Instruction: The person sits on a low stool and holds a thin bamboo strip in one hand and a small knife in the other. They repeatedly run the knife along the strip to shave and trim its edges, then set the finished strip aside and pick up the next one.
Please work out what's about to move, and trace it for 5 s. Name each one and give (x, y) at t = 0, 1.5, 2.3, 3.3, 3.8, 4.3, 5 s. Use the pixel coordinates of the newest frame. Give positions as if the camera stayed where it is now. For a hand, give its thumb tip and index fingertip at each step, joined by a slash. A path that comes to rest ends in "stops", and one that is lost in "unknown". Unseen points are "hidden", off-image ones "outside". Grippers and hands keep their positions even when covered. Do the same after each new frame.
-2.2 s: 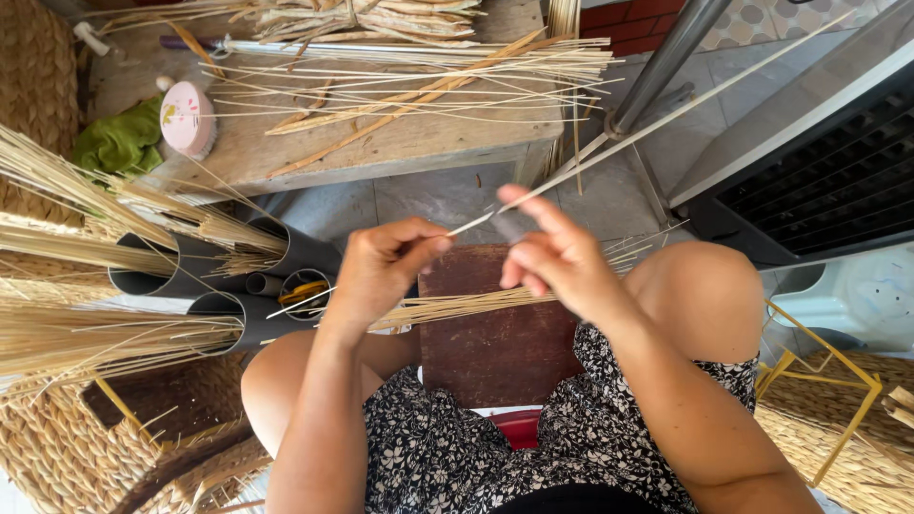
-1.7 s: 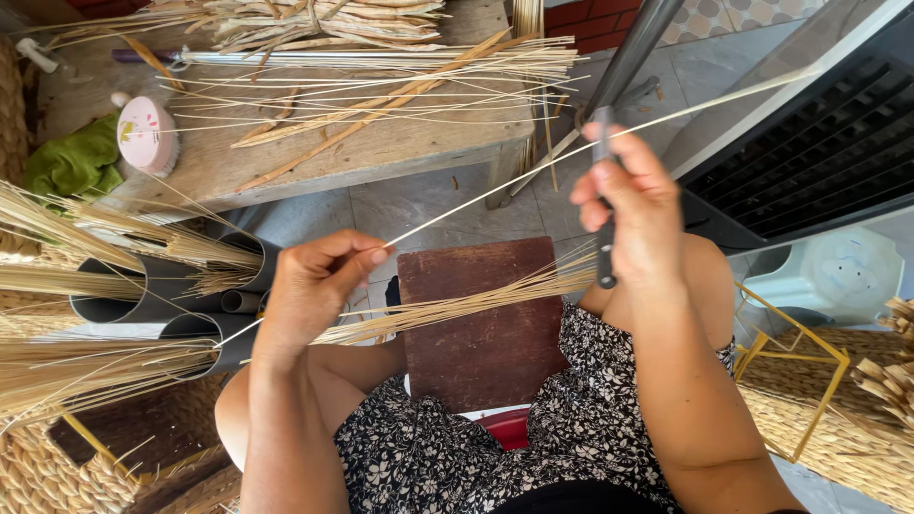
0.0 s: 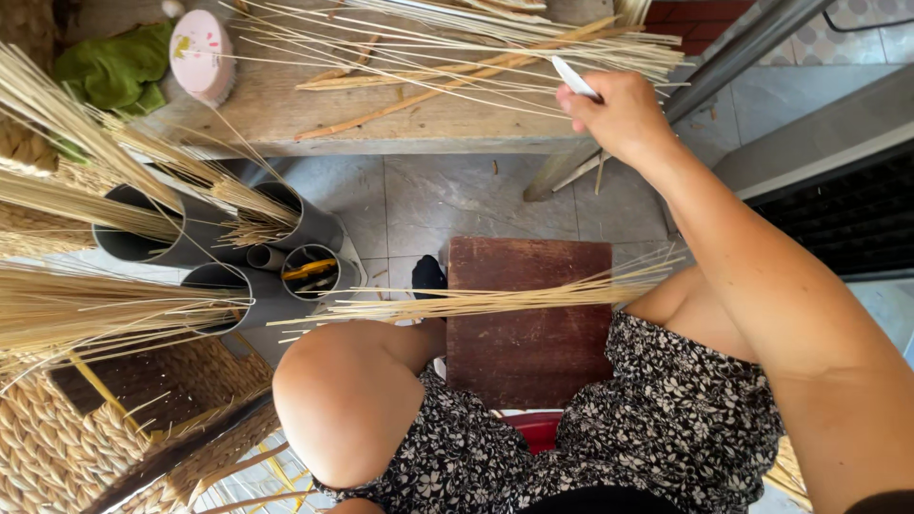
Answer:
small black-handled knife: (593, 94) (604, 262) (664, 266) (694, 289) (647, 310) (793, 247) outside
thin bamboo strip: hidden (538, 278) (543, 236) (661, 167) (730, 175) (762, 188) (651, 166)
left hand: outside (491, 242)/(488, 234) (441, 245)/(445, 238) (532, 262)/(538, 249) (590, 281)/(590, 264) (554, 293)/(556, 295) (524, 282)/(530, 285)
right hand: (554, 93)/(548, 89) (546, 271)/(550, 263) (603, 281)/(599, 280) (682, 247)/(652, 197) (623, 277)/(590, 244) (801, 198)/(779, 160) outside

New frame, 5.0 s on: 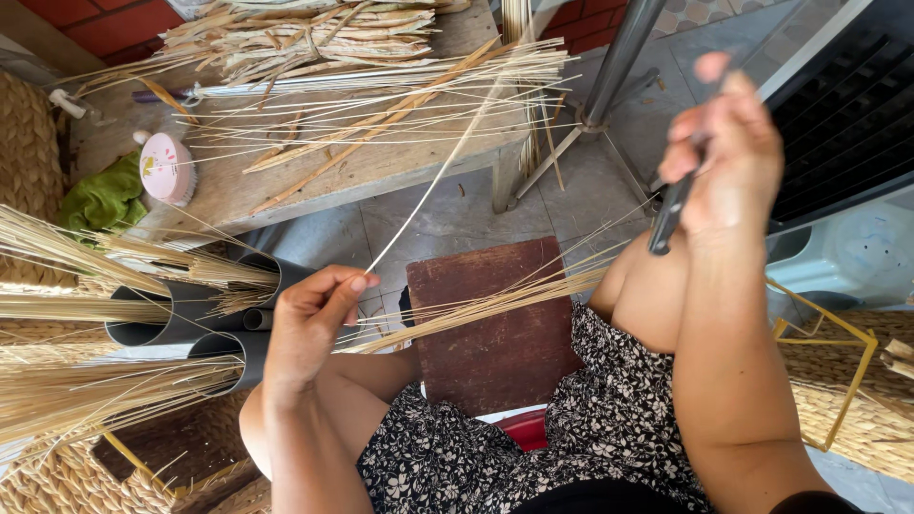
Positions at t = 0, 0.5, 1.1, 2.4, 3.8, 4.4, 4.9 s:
small black-handled knife: (693, 164) (488, 275) (603, 199) (578, 220) (634, 202) (506, 296) (490, 284)
thin bamboo strip: (448, 161) (530, 152) (530, 182) (530, 181) (452, 224) (303, 237) (464, 234)
left hand: (363, 282)/(374, 283) (417, 279)/(427, 280) (402, 289)/(410, 291) (403, 283)/(410, 285) (382, 269)/(381, 270) (250, 246)/(254, 241) (428, 244)/(432, 229)
right hand: (722, 90)/(710, 60) (462, 255)/(436, 239) (594, 154)/(573, 138) (563, 178)/(543, 160) (644, 134)/(634, 112) (482, 265)/(454, 252) (470, 249)/(448, 226)

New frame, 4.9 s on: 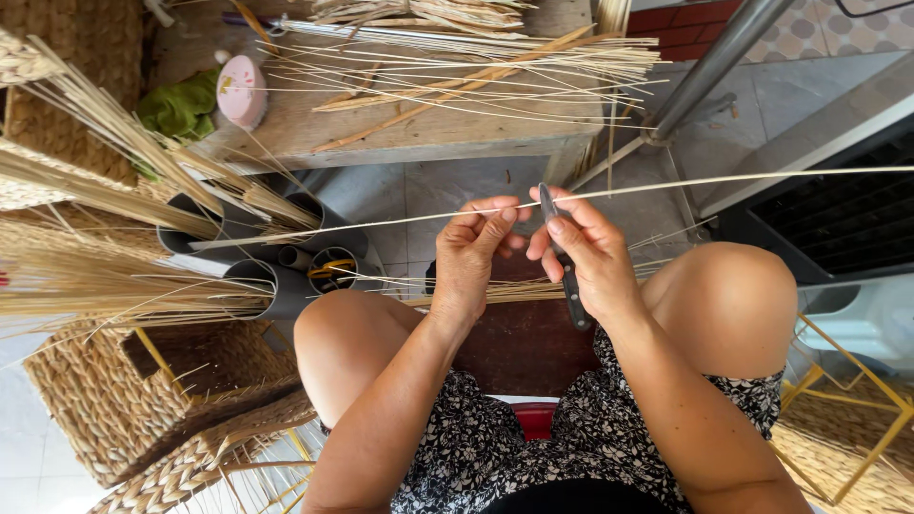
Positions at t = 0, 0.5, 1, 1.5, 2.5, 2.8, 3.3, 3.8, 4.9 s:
small black-handled knife: (563, 257) (570, 262) (659, 232) (695, 227) (738, 223) (758, 220) (778, 215) (798, 217) (718, 217)
thin bamboo strip: (550, 201) (601, 175) (591, 193) (582, 197) (560, 202) (559, 203) (542, 205) (504, 198) (515, 210)
left hand: (514, 203)/(518, 190) (523, 222)/(522, 211) (498, 234)/(500, 231) (480, 230)/(477, 232) (459, 226)/(457, 234) (456, 224)/(451, 230) (444, 226)/(444, 226) (417, 219)/(420, 216) (443, 228)/(446, 226)
right hand: (553, 217)/(533, 191) (556, 220)/(536, 196) (652, 188)/(641, 161) (696, 181)/(683, 155) (752, 174)/(743, 146) (779, 170)/(769, 142) (810, 165)/(803, 138) (864, 168)/(865, 139) (737, 168)/(728, 146)

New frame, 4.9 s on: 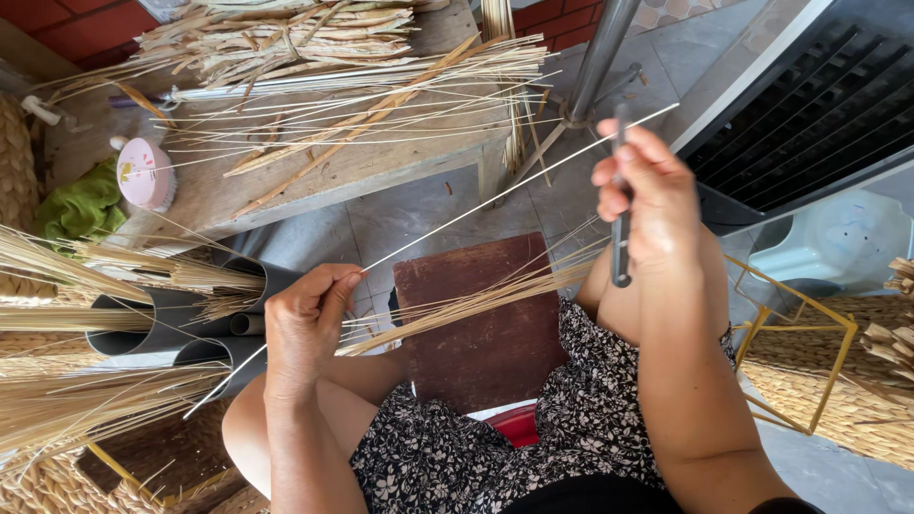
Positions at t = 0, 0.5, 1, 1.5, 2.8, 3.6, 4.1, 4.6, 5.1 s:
small black-handled knife: (621, 197) (627, 213) (556, 227) (578, 241) (350, 203) (500, 282) (492, 294) (497, 275) (550, 240)
thin bamboo strip: (423, 237) (396, 225) (452, 228) (391, 263) hidden hidden hidden hidden hidden
thin bamboo strip: hidden hidden hidden hidden hidden hidden hidden (455, 305) (482, 270)
left hand: (355, 273)/(358, 270) (359, 258)/(360, 253) (383, 269)/(383, 263) (376, 267)/(373, 267) (247, 262)/(245, 260) (313, 264)/(311, 264) (332, 265)/(330, 264) (381, 274)/(376, 273) (430, 291)/(432, 291)
right hand: (625, 147)/(612, 126) (626, 161)/(614, 135) (548, 188)/(533, 174) (555, 202)/(550, 182) (322, 239)/(339, 230) (454, 291)/(457, 285) (446, 302)/(451, 300) (449, 286)/(447, 279) (498, 248)/(505, 243)

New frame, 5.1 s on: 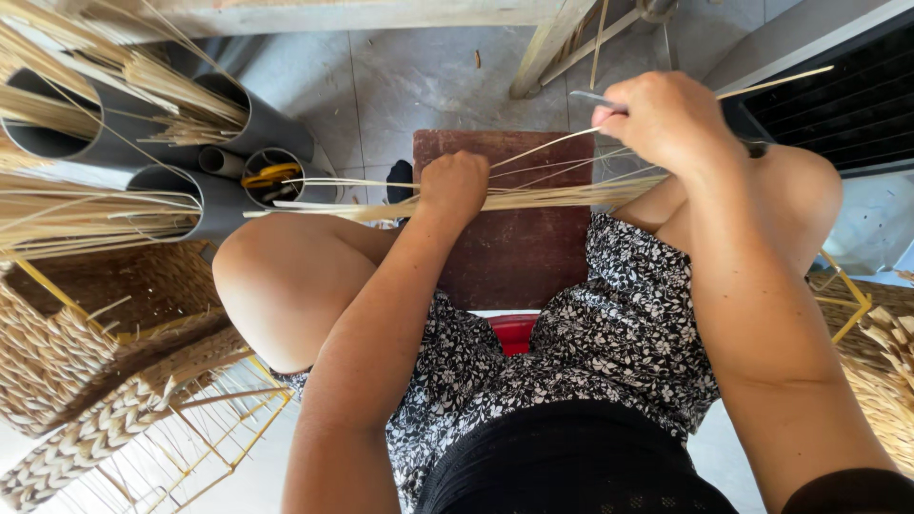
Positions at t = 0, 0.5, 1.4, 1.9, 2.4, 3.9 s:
small black-handled knife: (660, 120) outside (658, 141) (879, 58) outside outside
thin bamboo strip: (560, 140) (660, 14) outside outside outside outside
left hand: (487, 151)/(487, 153) (510, 57)/(511, 42) (565, 99)/(572, 97) (484, 104)/(495, 103) (527, 126)/(523, 68) (671, 79)/(658, 101)
right hand: (589, 115)/(597, 113) outside (647, 78)/(615, 35) outside outside outside

